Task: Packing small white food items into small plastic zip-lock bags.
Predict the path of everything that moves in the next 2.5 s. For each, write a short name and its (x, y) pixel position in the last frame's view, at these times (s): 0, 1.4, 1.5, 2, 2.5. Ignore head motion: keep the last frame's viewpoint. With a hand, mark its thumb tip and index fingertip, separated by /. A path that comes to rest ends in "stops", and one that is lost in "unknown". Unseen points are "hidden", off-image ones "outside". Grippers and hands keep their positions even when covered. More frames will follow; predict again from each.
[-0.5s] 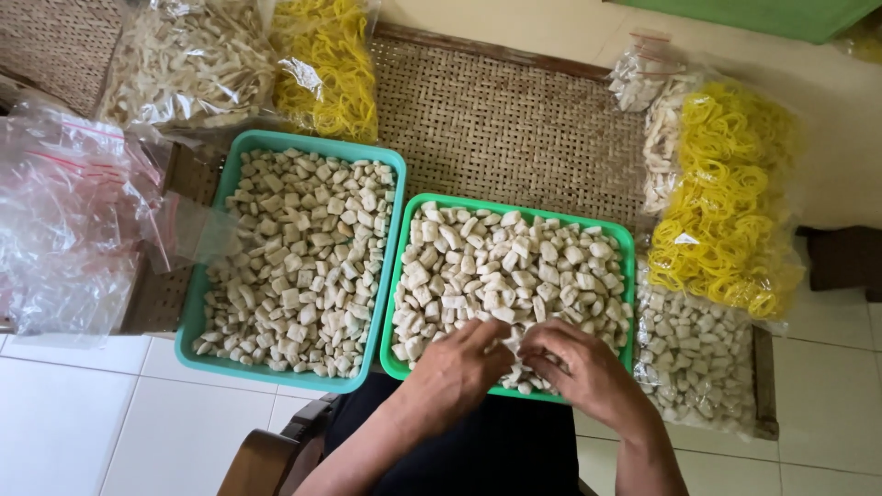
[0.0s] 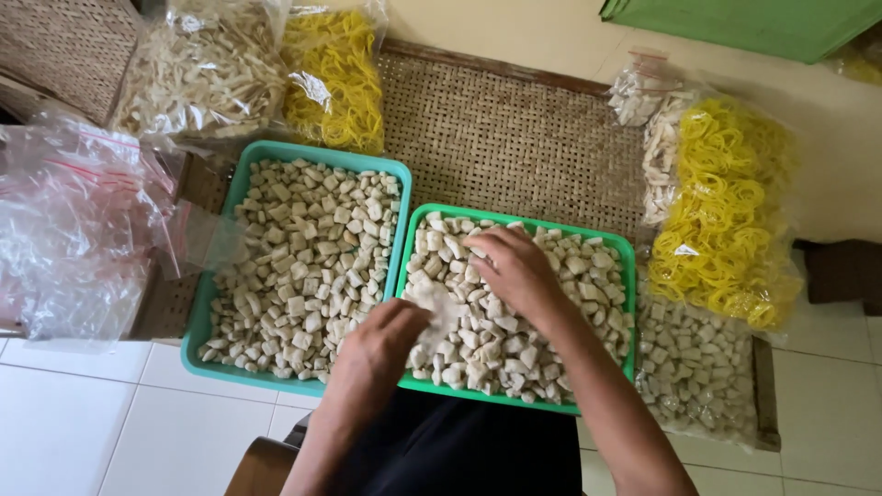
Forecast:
small clear zip-lock bag: (434, 313) (513, 322) (514, 321) (519, 323) (523, 324)
left hand: (418, 330)/(431, 322) (518, 298)/(523, 309) (516, 299)/(522, 310) (520, 300)/(528, 317) (514, 304)/(529, 321)
right hand: (473, 265)/(465, 243) (542, 313)/(533, 282) (544, 306)/(535, 282) (541, 310)/(541, 291) (546, 310)/(552, 299)

